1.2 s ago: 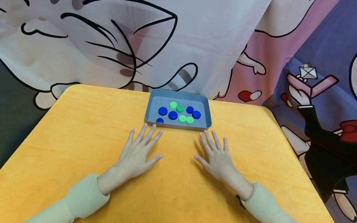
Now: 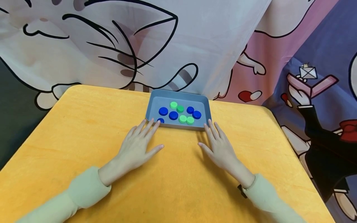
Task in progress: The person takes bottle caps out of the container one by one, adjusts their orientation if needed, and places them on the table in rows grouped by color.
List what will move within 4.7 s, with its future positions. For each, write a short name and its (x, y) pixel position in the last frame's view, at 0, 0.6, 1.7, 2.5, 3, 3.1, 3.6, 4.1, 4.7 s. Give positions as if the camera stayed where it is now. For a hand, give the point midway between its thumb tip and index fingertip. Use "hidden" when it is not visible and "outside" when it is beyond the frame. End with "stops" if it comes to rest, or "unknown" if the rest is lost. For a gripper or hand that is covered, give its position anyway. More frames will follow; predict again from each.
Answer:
left hand: (160, 134) (160, 122) (157, 96) (151, 90) (149, 95) (149, 96) (149, 100) stops
right hand: (202, 134) (203, 122) (206, 104) (209, 102) (209, 105) stops

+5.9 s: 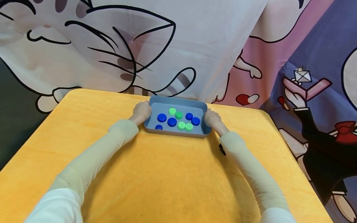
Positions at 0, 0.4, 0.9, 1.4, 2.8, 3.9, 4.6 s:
blue-gray plastic tray: (177, 116) (177, 119) (177, 123) stops
left hand: (148, 107) (147, 110) (147, 113) (146, 114) (146, 114) (153, 106) (163, 105)

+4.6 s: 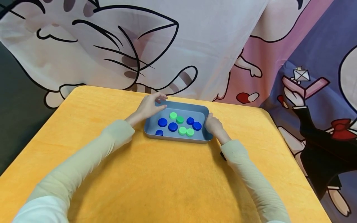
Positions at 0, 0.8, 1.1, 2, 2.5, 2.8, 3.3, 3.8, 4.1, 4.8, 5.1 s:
left hand: (166, 102) (174, 106) (175, 109) (176, 113) (175, 115) (175, 115) (176, 116) (175, 116) stops

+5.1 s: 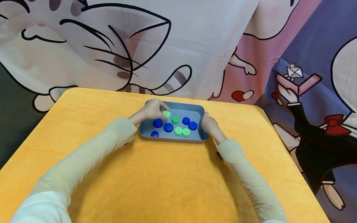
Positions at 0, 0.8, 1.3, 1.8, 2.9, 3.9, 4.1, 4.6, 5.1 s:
light green bottle cap: (167, 114) (166, 122) (165, 129) (160, 138) (154, 151) stops
left hand: (168, 115) (168, 123) (167, 132) (162, 141) (156, 153) stops

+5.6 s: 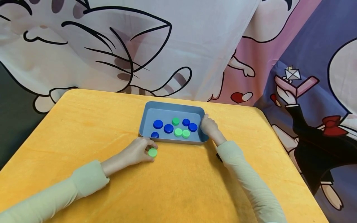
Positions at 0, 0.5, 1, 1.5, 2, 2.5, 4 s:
left hand: (155, 155) (156, 152) (156, 144) (158, 136) (160, 131) (162, 125) (164, 123)

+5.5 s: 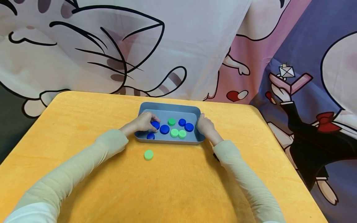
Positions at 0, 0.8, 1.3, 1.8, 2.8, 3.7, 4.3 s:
large blue bottle cap: (155, 125) (156, 125) (155, 124) (155, 124) (152, 137) (148, 158) (144, 169)
left hand: (158, 126) (158, 127) (157, 126) (157, 126) (156, 139) (151, 160) (149, 172)

